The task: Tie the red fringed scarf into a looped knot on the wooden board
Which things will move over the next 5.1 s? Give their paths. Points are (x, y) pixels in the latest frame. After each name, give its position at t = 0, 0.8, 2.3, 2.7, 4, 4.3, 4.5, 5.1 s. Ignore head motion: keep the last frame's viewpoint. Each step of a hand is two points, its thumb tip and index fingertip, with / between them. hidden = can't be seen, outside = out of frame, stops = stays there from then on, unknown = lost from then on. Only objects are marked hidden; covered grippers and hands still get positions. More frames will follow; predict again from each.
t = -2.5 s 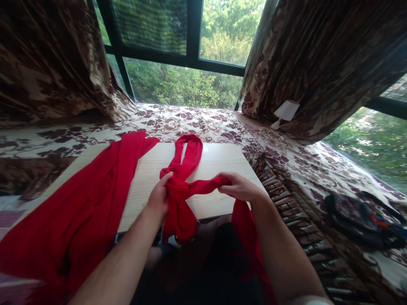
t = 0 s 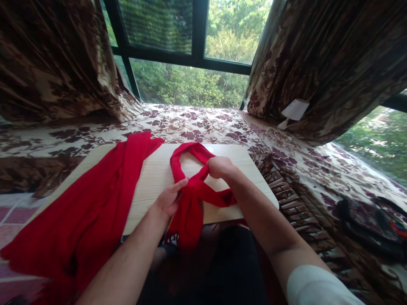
red fringed scarf: (194, 186) (195, 185) (191, 180) (196, 180) (197, 177) (198, 178) (200, 179) (201, 185)
right hand: (210, 174)/(209, 172) (214, 177)/(208, 175) (191, 152)/(181, 160) (182, 154)/(187, 155) (195, 121)/(195, 107) (215, 99)/(220, 83) (230, 94)/(241, 78) (245, 115)/(252, 103)

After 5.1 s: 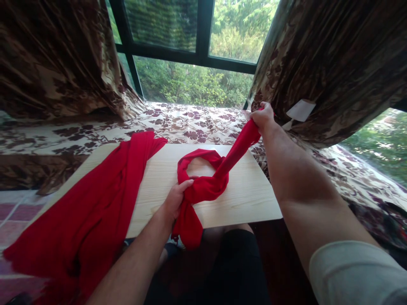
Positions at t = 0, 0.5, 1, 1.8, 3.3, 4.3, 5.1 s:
red fringed scarf: (205, 187) (209, 191) (213, 193) (207, 202) (215, 198) (205, 198) (205, 200)
left hand: (195, 182)/(197, 177) (202, 186)/(199, 177) (206, 191)/(203, 186) (186, 178)/(189, 168) (177, 177)/(183, 166) (169, 174)/(176, 161) (177, 174)/(179, 166)
right hand: (251, 116)/(259, 104) (225, 133)/(219, 123) (223, 140)/(218, 130) (214, 176)/(209, 168) (219, 165)/(217, 162) (221, 162)/(219, 159) (223, 160)/(219, 160)

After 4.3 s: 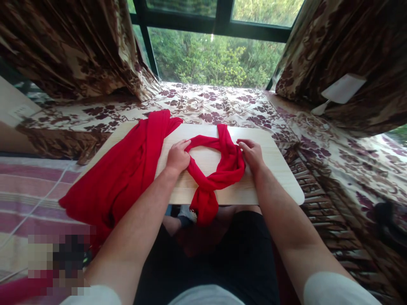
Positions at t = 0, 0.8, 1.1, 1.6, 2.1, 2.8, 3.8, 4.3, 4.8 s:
red fringed scarf: (219, 179) (219, 180) (219, 179) (219, 178) (226, 172) (227, 169) (211, 172) stops
left hand: (185, 152)/(191, 141) (192, 153)/(194, 145) (191, 152)/(192, 143) (191, 151)/(192, 139) (220, 179)/(223, 162) (231, 184)/(227, 163) (209, 156)/(209, 154) (208, 154)/(209, 151) unknown
right hand: (239, 143)/(236, 141) (241, 142)/(236, 141) (240, 142)/(237, 141) (239, 144)/(237, 145) (232, 153)/(234, 150) (231, 160)/(231, 164) (216, 157)/(224, 146) (222, 169)/(213, 157) (216, 175)/(218, 175)

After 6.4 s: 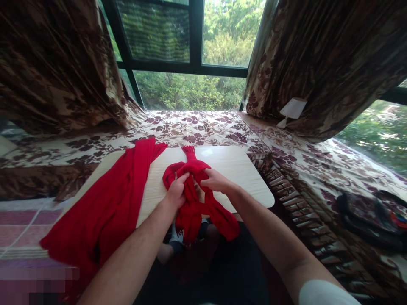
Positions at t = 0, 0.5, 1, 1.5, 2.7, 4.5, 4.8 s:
red fringed scarf: (194, 180) (184, 178) (172, 188) (175, 190) (174, 187) (177, 142) (177, 138)
left hand: (190, 173)/(192, 173) (175, 163)/(182, 161) (164, 153)/(172, 155) (175, 146)/(181, 146) (170, 145)/(180, 143) (181, 159)/(177, 158) (161, 148)/(160, 151)
right hand: (202, 184)/(196, 178) (209, 181)/(198, 180) (233, 153)/(229, 147) (198, 181)/(201, 180) (169, 186)/(171, 175) (175, 144)/(181, 141) (180, 148)/(188, 141)

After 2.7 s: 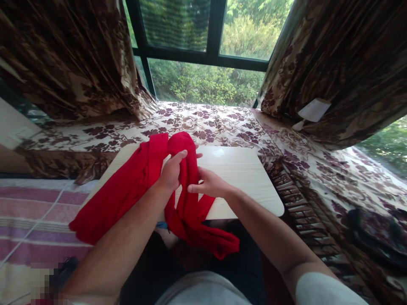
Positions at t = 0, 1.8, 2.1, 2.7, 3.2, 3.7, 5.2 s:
red fringed scarf: (189, 191) (196, 148) (196, 143) (218, 125) (216, 145) (216, 170) (202, 143)
left hand: (189, 150)/(197, 147) (197, 162)/(193, 161) (178, 150)/(177, 153) (184, 161)/(181, 158) (204, 215)/(218, 209) (206, 203)/(204, 207) (159, 143)/(163, 137)
right hand: (186, 190)/(187, 178) (197, 153)/(202, 150) (201, 156)/(208, 149) (225, 114)/(219, 116) (236, 101)/(229, 97) (241, 108)/(234, 107) (245, 175)/(230, 165)

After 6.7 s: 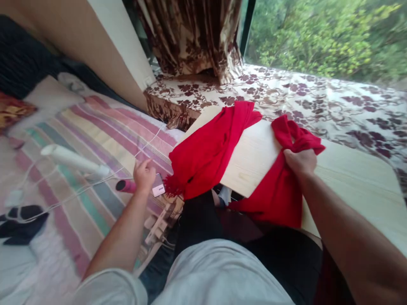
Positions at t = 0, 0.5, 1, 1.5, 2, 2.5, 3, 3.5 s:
left hand: (153, 167)/(154, 158) (164, 195)/(161, 190) (165, 192)/(162, 187) (165, 188)/(164, 180) (160, 185)/(155, 178) (159, 187)/(154, 178) (165, 192)/(160, 186) (163, 191)/(161, 182)

